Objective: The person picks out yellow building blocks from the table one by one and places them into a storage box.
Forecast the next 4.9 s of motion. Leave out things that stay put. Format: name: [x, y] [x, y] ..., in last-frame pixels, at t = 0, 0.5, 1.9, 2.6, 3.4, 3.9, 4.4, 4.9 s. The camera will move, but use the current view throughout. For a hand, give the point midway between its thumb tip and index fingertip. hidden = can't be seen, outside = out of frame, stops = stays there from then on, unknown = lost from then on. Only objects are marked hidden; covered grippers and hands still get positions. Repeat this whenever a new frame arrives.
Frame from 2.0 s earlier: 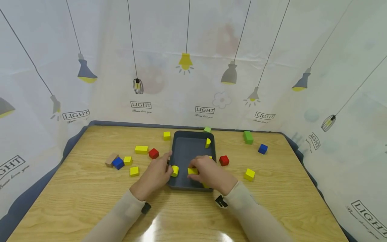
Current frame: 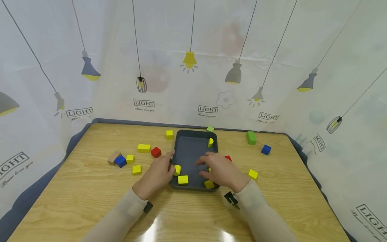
yellow square block: [253, 175] hidden [252, 174] [248, 173] [235, 165] [218, 166] [201, 174] [197, 179]
right hand: [199, 168] [217, 165] [245, 173] [242, 172] [229, 165] [213, 166] [198, 174] [194, 180]

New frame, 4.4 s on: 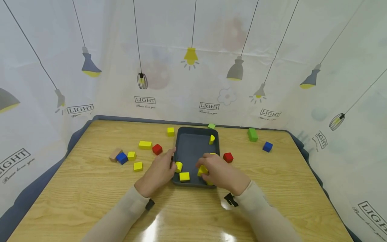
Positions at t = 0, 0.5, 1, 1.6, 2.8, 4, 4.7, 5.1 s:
yellow square block: [203, 171] [198, 176] stops
left hand: [177, 154] [177, 154] [177, 154] [177, 154] [177, 154] [176, 149] [176, 134] [176, 132]
right hand: [200, 171] [195, 177] [196, 176] [197, 175] [216, 154] stops

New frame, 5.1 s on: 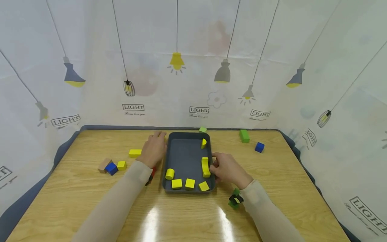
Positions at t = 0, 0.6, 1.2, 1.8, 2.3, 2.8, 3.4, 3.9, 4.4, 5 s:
yellow cube: [165, 139] [163, 144] [162, 144] [163, 146] [181, 155] [195, 166] [198, 174] stops
left hand: [167, 137] [165, 142] [165, 143] [167, 144] [184, 154] [199, 164] [201, 169] [198, 166] [189, 159] [162, 148]

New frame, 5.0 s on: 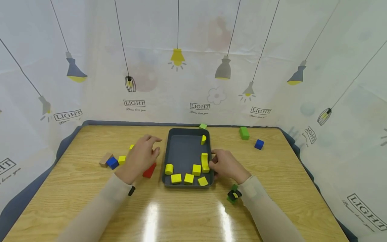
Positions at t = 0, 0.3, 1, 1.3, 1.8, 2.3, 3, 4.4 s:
long yellow block: [132, 147] [134, 148] [138, 149] [138, 149] [140, 144] [160, 146] [182, 165] [182, 169]
left hand: [162, 144] [150, 143] [142, 148] [141, 148] [144, 143] [164, 145] [186, 162] [169, 157]

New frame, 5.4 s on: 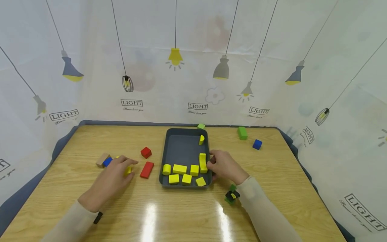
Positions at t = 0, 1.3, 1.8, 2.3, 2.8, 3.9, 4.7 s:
yellow square block: [128, 170] [130, 169] [138, 164] [151, 158] [166, 156] [174, 158] [173, 159]
left hand: [140, 167] [138, 169] [146, 164] [159, 156] [172, 155] [178, 158] [178, 157]

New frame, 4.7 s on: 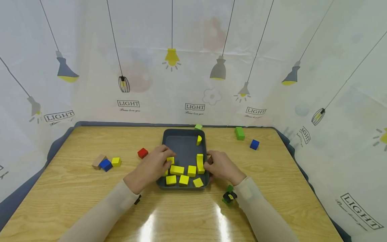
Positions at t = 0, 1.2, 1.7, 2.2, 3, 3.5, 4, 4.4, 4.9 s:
left hand: [175, 158] [164, 154] [157, 154] [147, 154] [135, 156] [131, 158] stops

